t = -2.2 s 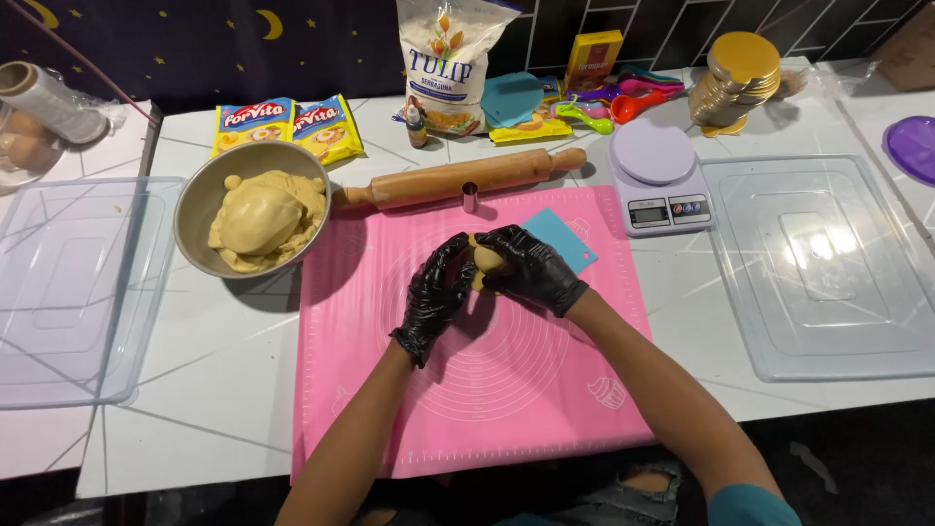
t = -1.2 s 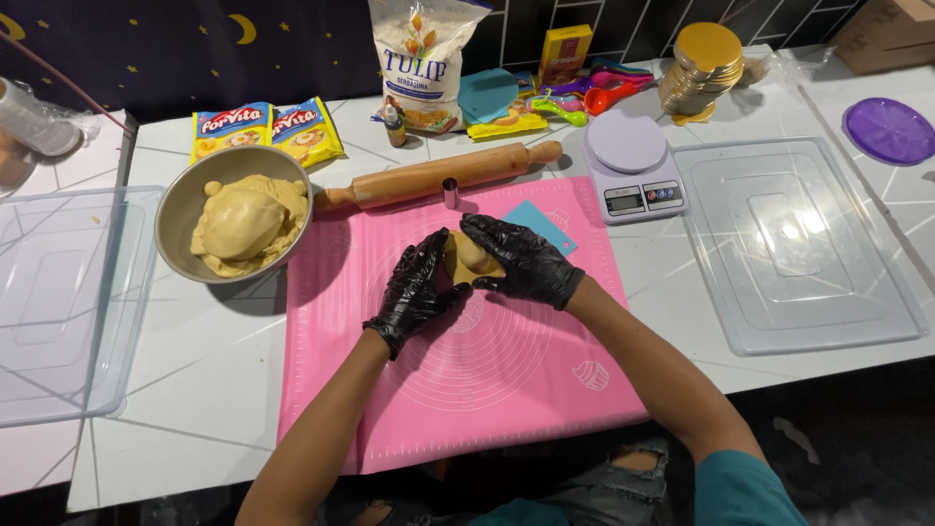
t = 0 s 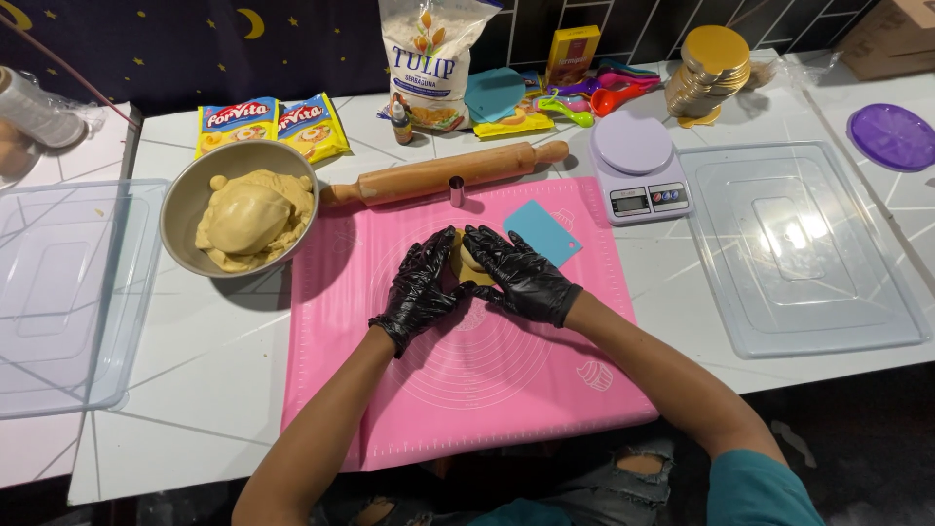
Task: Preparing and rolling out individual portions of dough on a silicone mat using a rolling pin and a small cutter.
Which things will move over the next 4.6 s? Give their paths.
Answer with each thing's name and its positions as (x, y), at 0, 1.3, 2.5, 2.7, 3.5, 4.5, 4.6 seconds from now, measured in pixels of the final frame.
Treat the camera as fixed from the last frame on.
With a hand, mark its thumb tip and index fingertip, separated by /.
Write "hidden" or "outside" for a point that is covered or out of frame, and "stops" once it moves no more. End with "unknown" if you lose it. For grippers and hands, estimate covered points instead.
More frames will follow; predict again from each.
small round dough portion: (472, 257) (482, 251) (490, 255) (483, 253) (485, 260) stops
left hand: (473, 289)/(451, 231) (475, 290)/(456, 235) (480, 308)/(483, 251) (480, 306)/(493, 257) (480, 298)/(476, 232) (491, 310)/(496, 249) (493, 305)/(497, 250)
right hand: (477, 292)/(471, 244) (477, 312)/(471, 271) (501, 251)/(496, 231) (499, 263)/(489, 234) (494, 259)/(479, 236) (505, 248)/(501, 221) (505, 252)/(500, 224)

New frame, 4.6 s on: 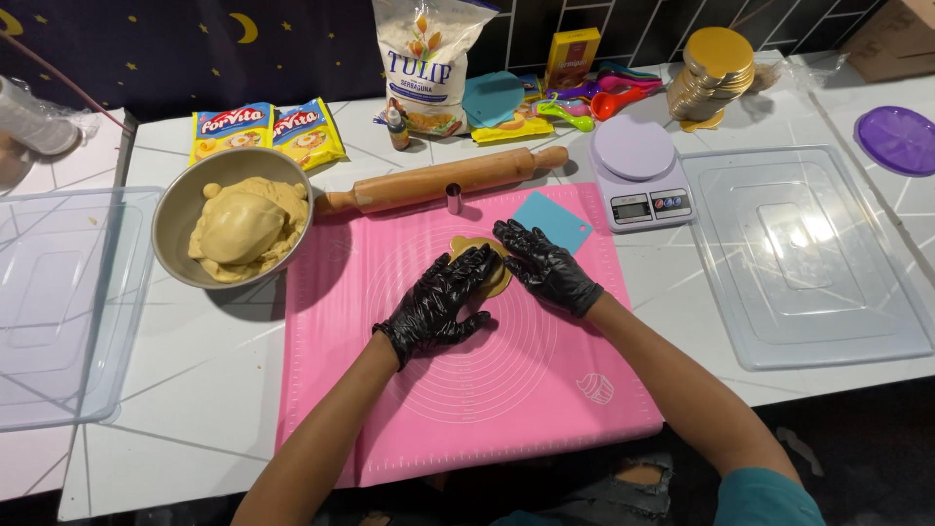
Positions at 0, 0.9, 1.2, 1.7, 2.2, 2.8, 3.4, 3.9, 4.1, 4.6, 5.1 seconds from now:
left hand: (491, 319)/(494, 263) (489, 314)/(491, 266) (476, 296)/(459, 244) (491, 315)/(481, 252) (468, 288)/(446, 237) (485, 322)/(474, 250) (488, 310)/(453, 240) (489, 325)/(485, 267) (488, 313)/(472, 251) (497, 327)/(483, 248) (488, 320)/(451, 240)
right hand: (503, 265)/(497, 236) (498, 275)/(487, 251) (474, 305)/(464, 272) (520, 251)/(507, 238) (495, 278)/(493, 237) (497, 258)/(502, 233) (480, 318)/(470, 276) (493, 260)/(494, 234) (491, 269)/(487, 234) (494, 269)/(484, 240) (487, 287)/(477, 248)

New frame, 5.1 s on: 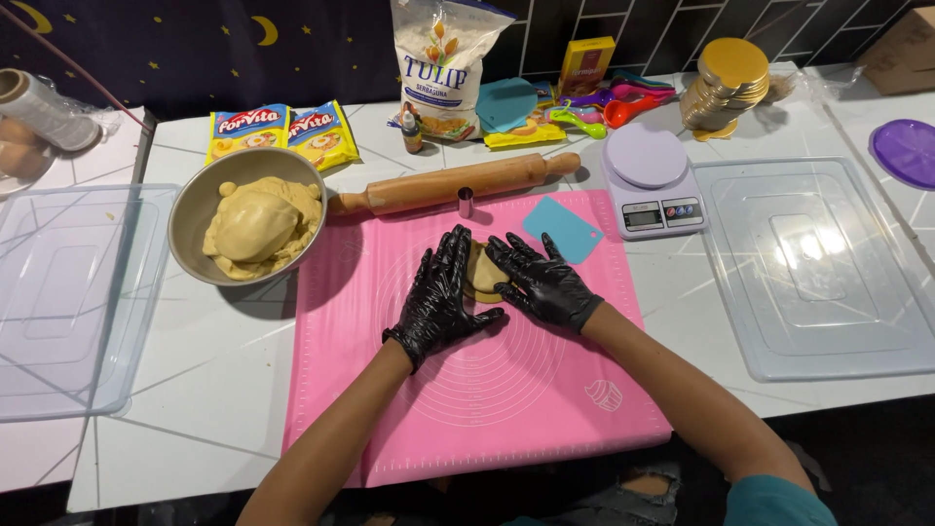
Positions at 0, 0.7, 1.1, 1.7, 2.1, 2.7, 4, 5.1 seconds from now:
left hand: (499, 323)/(463, 241) (504, 324)/(470, 240) (506, 335)/(490, 248) (505, 325)/(470, 242) (504, 334)/(502, 264) (502, 328)/(468, 239) (504, 323)/(471, 240) (505, 329)/(502, 258)
right hand: (498, 289)/(489, 250) (491, 292)/(486, 251) (497, 286)/(490, 258) (487, 307)/(474, 273) (510, 257)/(505, 234) (492, 310)/(479, 281) (481, 295)/(474, 257) (515, 254)/(508, 234)

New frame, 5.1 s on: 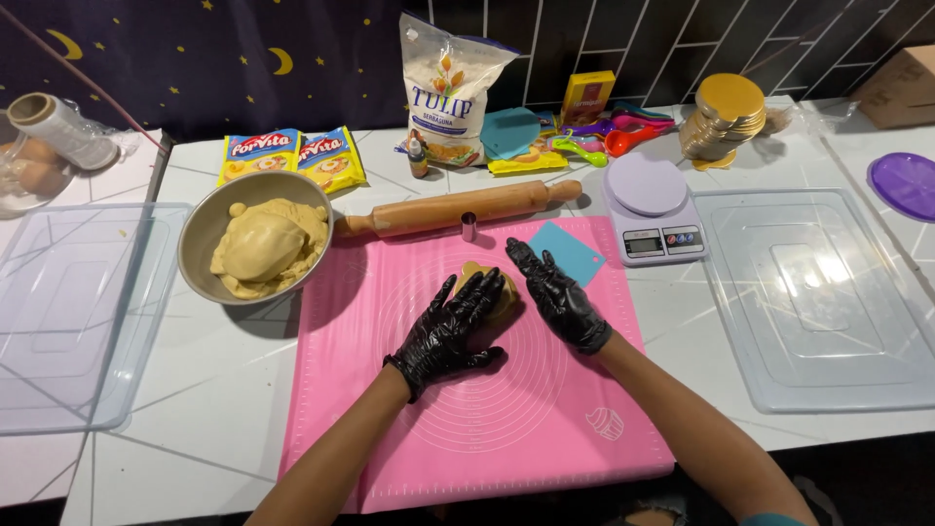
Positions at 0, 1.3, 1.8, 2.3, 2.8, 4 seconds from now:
small round dough portion: (494, 295) (485, 292) (485, 292) (486, 294) (471, 289) (471, 289)
small metal tube cutter: (469, 226) (469, 226) (469, 226) (488, 226) (482, 271) (477, 288)
left hand: (507, 355)/(504, 284) (505, 349)/(468, 265) (498, 345)/(448, 263) (494, 344)/(486, 272) (493, 333)/(453, 261) (492, 330)/(446, 259)
right hand: (517, 279)/(511, 260) (496, 296)/(489, 261) (477, 240)/(473, 211) (488, 235)/(492, 211) (474, 277)/(473, 257) (477, 288)/(487, 287)

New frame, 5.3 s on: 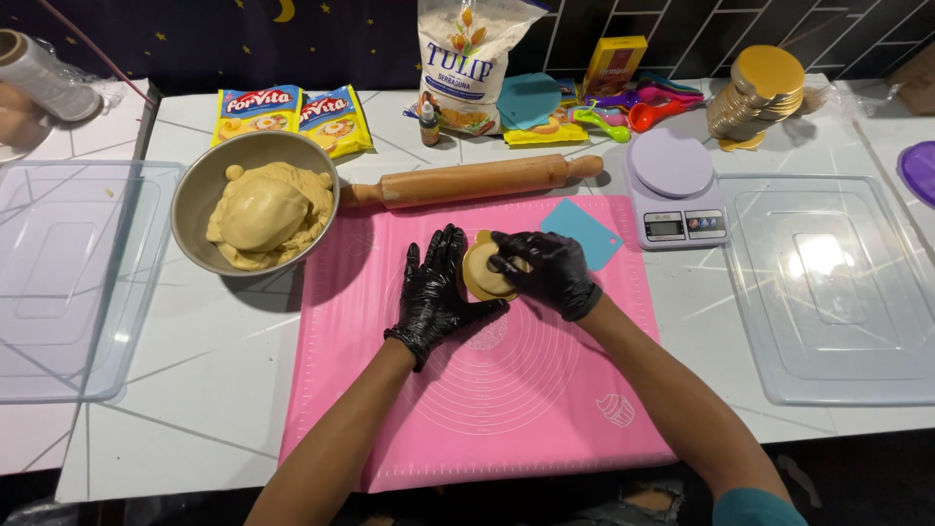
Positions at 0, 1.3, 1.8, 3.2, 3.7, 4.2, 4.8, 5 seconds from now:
small metal tube cutter: (498, 263) (500, 265) (524, 236) (526, 227) (521, 208) (470, 149) (463, 141) (462, 147)
left hand: (505, 311)/(461, 234) (491, 280)/(482, 266) (384, 221)/(384, 210) (271, 205)/(242, 178) (321, 215)/(268, 192) (339, 230)/(265, 193) (340, 233)/(246, 188) (349, 223)/(246, 179)
right hand: (495, 257)/(500, 245) (490, 276)/(478, 273) (517, 233)/(515, 227) (515, 234)/(515, 228) (518, 201)/(524, 202) (472, 145)/(477, 137) (460, 142)/(468, 130) (478, 138)/(489, 131)

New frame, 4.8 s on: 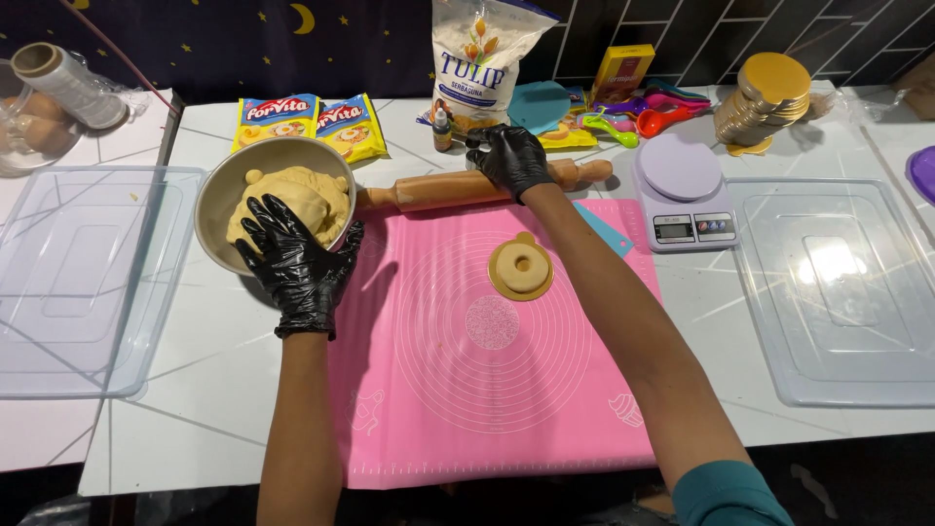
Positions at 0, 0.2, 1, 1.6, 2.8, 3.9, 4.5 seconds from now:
small round dough portion: (522, 266) (522, 266) (515, 279) (508, 276) (509, 263) (505, 284) (501, 274)
round gold cake board with tab: (522, 270) (522, 270) (511, 281) (509, 278) (504, 261) (502, 286) (500, 277)
left hand: (355, 238)/(266, 195) (364, 228)/(267, 186) (512, 323)/(474, 249) (510, 311)/(479, 248) (493, 287)/(474, 231) (474, 272)/(487, 246) (460, 267)/(479, 241)
right hand: (471, 150)/(478, 138) (490, 146)/(500, 140) (517, 231)/(519, 232) (531, 264)/(515, 230) (533, 266)/(522, 254) (533, 272)/(522, 267) (527, 279)/(519, 270)

